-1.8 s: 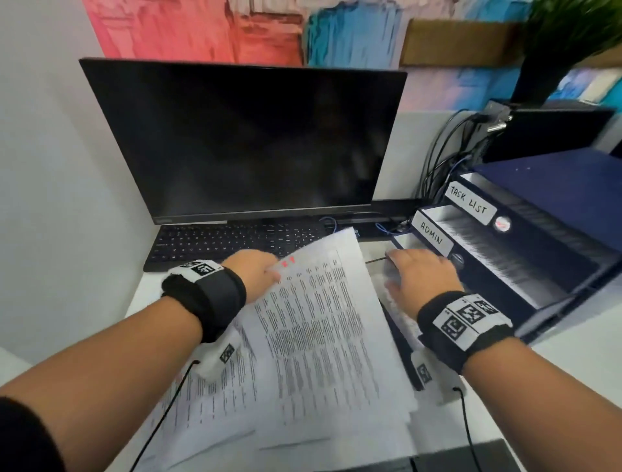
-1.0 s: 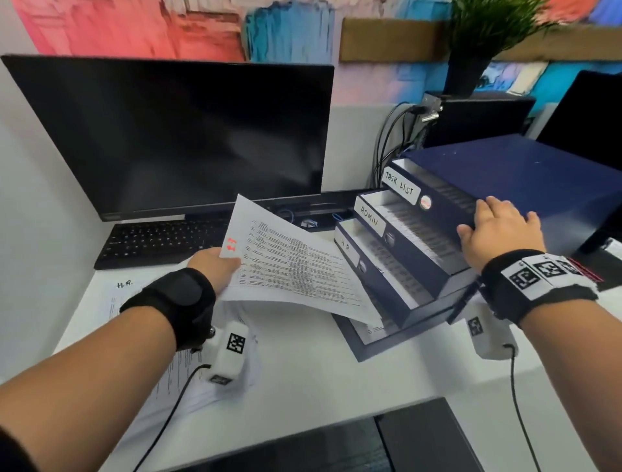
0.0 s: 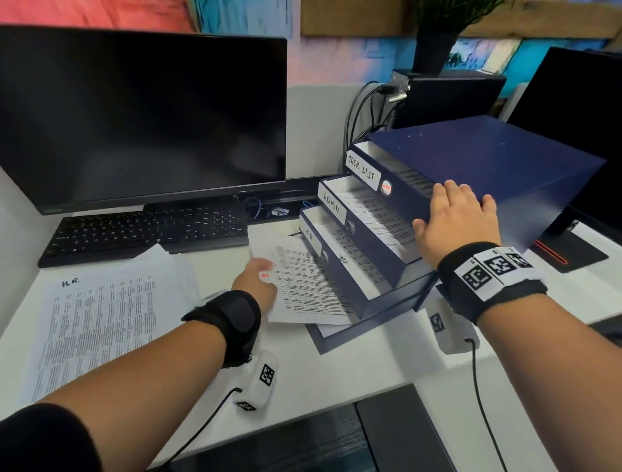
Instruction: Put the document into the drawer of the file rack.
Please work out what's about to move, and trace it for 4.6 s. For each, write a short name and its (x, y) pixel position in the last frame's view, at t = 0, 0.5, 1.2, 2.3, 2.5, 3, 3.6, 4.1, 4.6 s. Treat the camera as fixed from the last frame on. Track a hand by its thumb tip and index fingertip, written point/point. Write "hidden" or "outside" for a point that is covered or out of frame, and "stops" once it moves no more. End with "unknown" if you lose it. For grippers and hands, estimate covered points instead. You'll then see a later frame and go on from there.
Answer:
printed document marked IT in red: (299, 280) (319, 285) stops
printed document marked H.R.: (102, 326) (102, 326) (102, 326) (102, 326) (102, 326) (85, 340) (85, 377) (115, 376) (99, 370)
printed document marked ADMIN: hidden hidden hidden hidden hidden hidden hidden (125, 304) (134, 366)
left hand: (269, 286)/(272, 263) (295, 293)/(306, 286) (293, 316)/(312, 302) (66, 328)/(54, 326) (60, 325)/(46, 322) (57, 303)/(35, 312) (82, 325)/(56, 325) (56, 313)/(59, 304) (112, 304)/(117, 265)
right hand: (418, 217)/(441, 184) (418, 219)/(441, 184) (417, 220)/(439, 183) (157, 349)/(174, 333) (162, 353)/(180, 337) (161, 348)/(177, 333) (116, 300)/(114, 299) (164, 299)/(150, 303) (112, 282)/(129, 289)

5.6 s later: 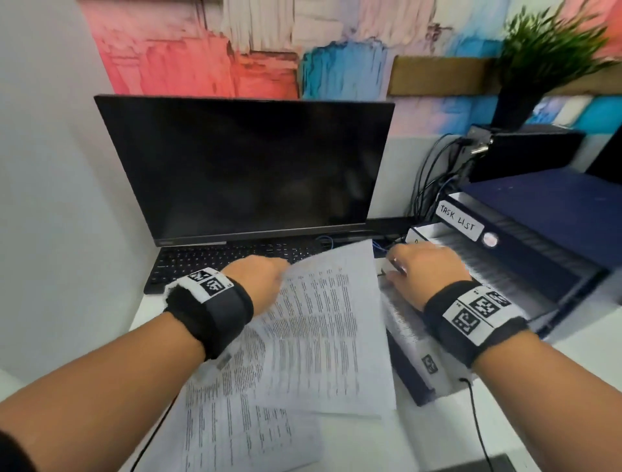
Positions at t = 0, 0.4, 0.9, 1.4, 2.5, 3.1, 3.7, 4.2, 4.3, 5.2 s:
printed document marked H.R.: (321, 336) (354, 258) (385, 282) (411, 285) (455, 313) (449, 312) stops
left hand: (276, 271)/(283, 276) (295, 255)/(306, 258) (315, 276)/(331, 271) (370, 283)/(363, 260) (434, 326)/(464, 315) (391, 330)/(412, 299) (193, 354)/(184, 348) (194, 339)/(188, 314) (194, 337)/(187, 308) (187, 332)/(187, 318)
right hand: (388, 264)/(387, 255) (543, 265)/(559, 236) (545, 262)/(558, 243) (543, 264)/(557, 245) (535, 273)/(555, 245) (469, 266)/(477, 239) (276, 378)/(275, 371) stops

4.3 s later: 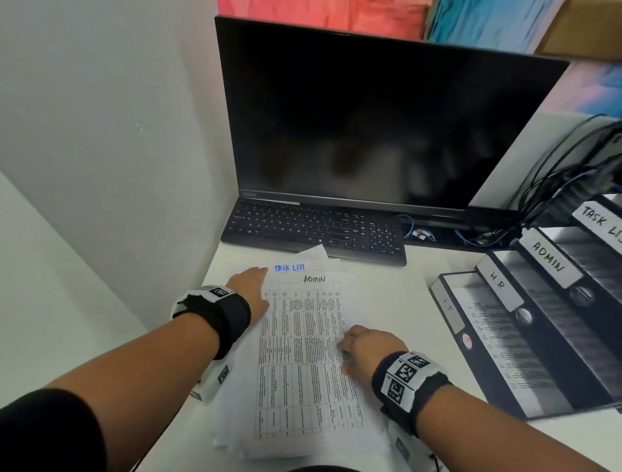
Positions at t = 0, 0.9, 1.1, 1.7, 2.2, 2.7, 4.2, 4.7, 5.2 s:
printed document marked ADMIN: (303, 358) (303, 358) (303, 358) (314, 365) (325, 385) (332, 377) (533, 249) (597, 272) (618, 299)
left hand: (268, 296)/(262, 265) (260, 289)/(260, 275) (262, 295)/(259, 278) (262, 287)/(266, 289) (279, 332)/(297, 334) (316, 285)/(320, 269) (456, 224)/(478, 226) (571, 246)/(583, 249) (592, 303)/(614, 279)
right hand: (343, 362)/(338, 347) (344, 360)/(338, 346) (344, 360)/(336, 343) (356, 327)/(362, 283) (363, 324)/(368, 273) (373, 290)/(377, 291) outside outside outside

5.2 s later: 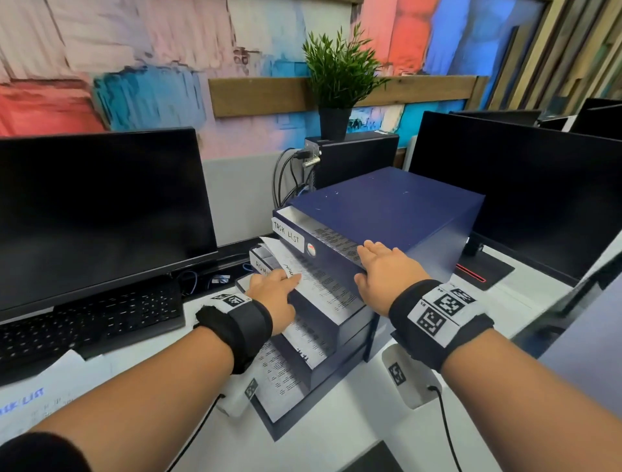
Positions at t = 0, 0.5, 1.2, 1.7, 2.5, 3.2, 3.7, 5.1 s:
printed document marked TASK LIST in blue: (34, 404) (34, 404) (34, 404) (34, 404) (34, 404) (34, 404) (34, 404) outside
left hand: (284, 299)/(299, 271) (290, 305)/(305, 284) (287, 307)/(303, 296) (250, 320)/(270, 286) outside outside outside outside
right hand: (356, 269)/(357, 242) (355, 267)/(357, 243) (354, 267)/(355, 243) (268, 272)/(270, 248) outside outside outside/(114, 438) (47, 416)/(53, 406)

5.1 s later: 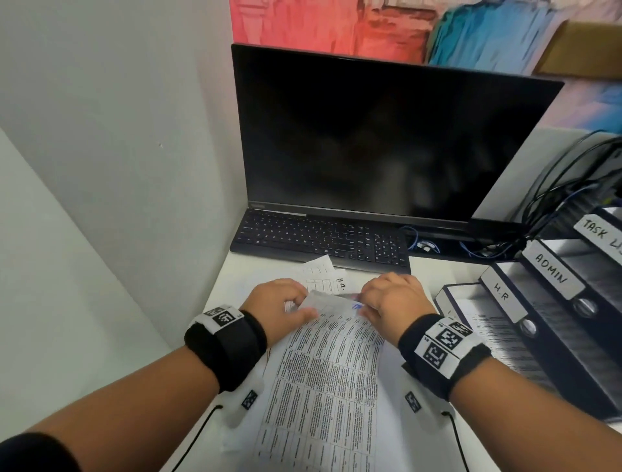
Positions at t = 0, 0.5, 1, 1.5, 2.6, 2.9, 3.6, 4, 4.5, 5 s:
printed document marked TASK LIST in blue: (326, 384) (356, 378) (386, 375) (474, 266) outside outside outside outside stops
left hand: (318, 313)/(306, 315) (370, 305)/(376, 271) (395, 288)/(388, 283) (450, 191)/(444, 200) (578, 201)/(543, 170) outside outside outside (546, 299)/(582, 277) (280, 344)/(272, 324)
right hand: (354, 307)/(350, 299) (398, 316)/(399, 308) (478, 304)/(444, 287) outside outside outside outside outside outside (378, 346)/(367, 337)

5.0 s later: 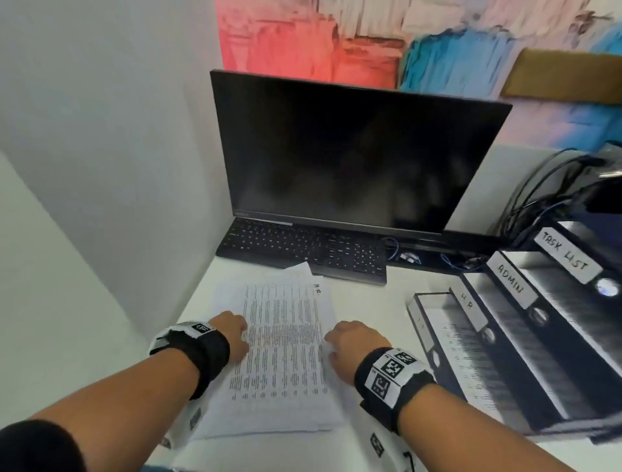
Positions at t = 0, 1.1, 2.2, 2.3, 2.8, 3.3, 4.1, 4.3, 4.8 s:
bundle of printed sheets marked H.R.: (280, 341) (273, 354) (298, 356) (302, 348) (384, 262) (461, 304) (518, 316) (525, 316) (553, 354)
left hand: (247, 344)/(244, 325) (246, 334)/(244, 330) (286, 290)/(289, 293) (281, 282)/(277, 291) (316, 253)/(321, 245) (374, 290)/(380, 282) (432, 307)/(433, 279) (439, 305)/(437, 276) (496, 345)/(502, 334)
right hand: (335, 347)/(329, 339) (344, 346)/(359, 307) (340, 288)/(330, 277) (357, 288)/(360, 261) (557, 308)/(581, 279) outside outside stops

